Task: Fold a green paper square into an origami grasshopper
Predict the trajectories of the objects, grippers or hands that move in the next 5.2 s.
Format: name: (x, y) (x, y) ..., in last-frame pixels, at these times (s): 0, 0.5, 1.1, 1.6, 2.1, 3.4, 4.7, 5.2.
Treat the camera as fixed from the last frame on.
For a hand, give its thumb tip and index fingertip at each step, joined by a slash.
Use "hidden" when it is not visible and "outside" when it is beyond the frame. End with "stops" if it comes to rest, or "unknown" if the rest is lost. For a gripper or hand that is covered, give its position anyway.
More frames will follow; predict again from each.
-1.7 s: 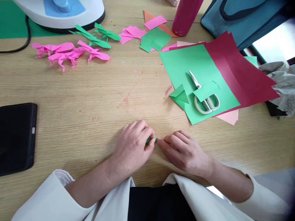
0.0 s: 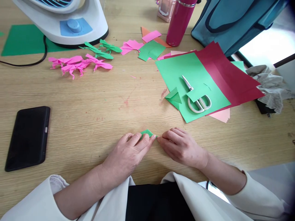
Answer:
small green origami paper: (147, 134) (148, 135) (150, 137) (152, 138) (146, 125) (144, 123) (147, 130) (148, 136)
left hand: (141, 145)/(154, 138) (142, 150)/(152, 136) (145, 141)/(152, 134) (148, 136)/(150, 137) (143, 122)/(142, 123) (143, 123)/(140, 124) (144, 127)/(140, 130) (145, 133)/(144, 132)
right hand: (164, 142)/(160, 143) (165, 138)/(161, 139) (158, 138)/(156, 137) (155, 137)/(155, 138) (148, 133)/(152, 129) (141, 126)/(145, 130) (146, 132)/(146, 134) (149, 136)/(149, 139)

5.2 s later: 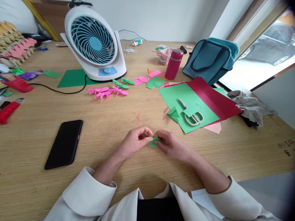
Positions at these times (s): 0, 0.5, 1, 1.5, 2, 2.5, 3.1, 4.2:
small green origami paper: (155, 142) (151, 143) (151, 144) (150, 144) (149, 143) (149, 144) (149, 144) (152, 140)
left hand: (153, 139)/(152, 138) (148, 141)/(151, 141) (146, 142)/(147, 145) (146, 144)/(146, 148) (146, 143)/(146, 147) stops
right hand: (156, 142)/(156, 145) (155, 144)/(151, 146) (153, 144)/(152, 145) (152, 144)/(152, 147) (152, 144)/(152, 146) (152, 143)/(152, 146) (152, 143)/(152, 147) (158, 149)/(148, 144)

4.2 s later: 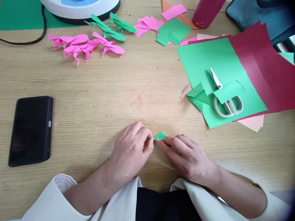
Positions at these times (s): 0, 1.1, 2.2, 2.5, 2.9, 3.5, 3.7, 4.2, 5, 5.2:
small green origami paper: (160, 136) (161, 137) (160, 139) (160, 138) (160, 138) (160, 141) (160, 142) (161, 143) (174, 150) (176, 149)
left hand: (150, 137)/(150, 142) (146, 153)/(154, 141) (146, 151)/(154, 140) (147, 151)/(158, 140) (148, 150)/(158, 140) (148, 147)/(153, 141) (153, 142)/(154, 141) (154, 138)/(155, 141) (166, 142)/(170, 148) (169, 141)/(176, 138)
right hand: (169, 152)/(154, 143) (170, 153)/(159, 144) (170, 154)/(161, 144) (170, 153)/(160, 146) (170, 154)/(159, 145) (169, 149)/(161, 147) (169, 145)/(162, 147) (169, 143)/(160, 143) (171, 144)/(168, 142) (175, 150)/(170, 143)

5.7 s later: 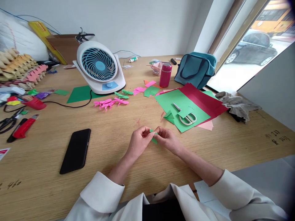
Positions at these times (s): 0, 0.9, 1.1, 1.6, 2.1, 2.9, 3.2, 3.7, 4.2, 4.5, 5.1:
small green origami paper: (153, 136) (147, 131) (147, 129) (147, 129) (147, 130) (148, 127) (148, 127) (149, 129) (147, 127) stops
left hand: (154, 133)/(152, 135) (146, 123)/(144, 130) (144, 121)/(144, 131) (148, 125)/(145, 130) (145, 124)/(144, 129) (144, 123)/(146, 123) (148, 126)/(147, 126) (149, 128)/(149, 130) (146, 126)/(146, 127) stops
right hand: (151, 135)/(155, 136) (144, 129)/(146, 136) (145, 129)/(147, 135) (145, 129)/(147, 136) (151, 124)/(143, 130) (148, 128)/(148, 125) (148, 129)/(149, 126) (149, 125)/(149, 126) (149, 126)/(148, 126) (148, 127)/(148, 126) (149, 125)/(150, 124)

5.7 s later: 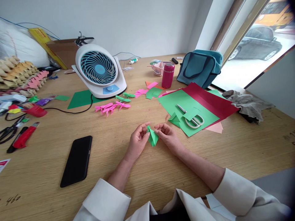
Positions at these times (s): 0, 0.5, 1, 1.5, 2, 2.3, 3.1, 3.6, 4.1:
small green origami paper: (153, 136) (154, 139) (153, 138) (151, 140) (151, 140) (156, 146) (149, 139) (149, 138) (147, 141)
left hand: (150, 133)/(150, 124) (153, 137)/(153, 129) (151, 135)/(151, 127) (151, 133)/(149, 130) (151, 133)/(148, 128) (156, 140)/(152, 130) (148, 133)/(144, 125) (149, 132)/(146, 125) (151, 135)/(147, 135)
right hand: (155, 130)/(156, 129) (154, 131)/(155, 131) (154, 131)/(154, 132) (153, 132)/(152, 133) (154, 130)/(153, 133) (152, 134)/(154, 136) (155, 134)/(153, 128) (157, 136)/(153, 136) (155, 139)/(151, 138)

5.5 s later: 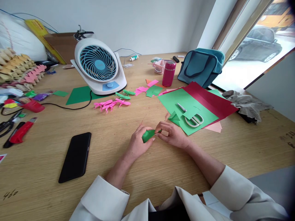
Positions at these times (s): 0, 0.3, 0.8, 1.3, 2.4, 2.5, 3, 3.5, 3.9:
small green origami paper: (148, 135) (148, 135) (149, 135) (153, 133) (154, 131) (154, 131) (154, 132) (152, 133) (151, 133)
left hand: (153, 138)/(154, 131) (152, 136)/(152, 132) (150, 135)/(151, 135) (150, 135)/(152, 136) (149, 134)/(152, 135) (149, 134)/(153, 134) (146, 134)/(154, 132) (145, 135)/(156, 132) (148, 135)/(155, 132)

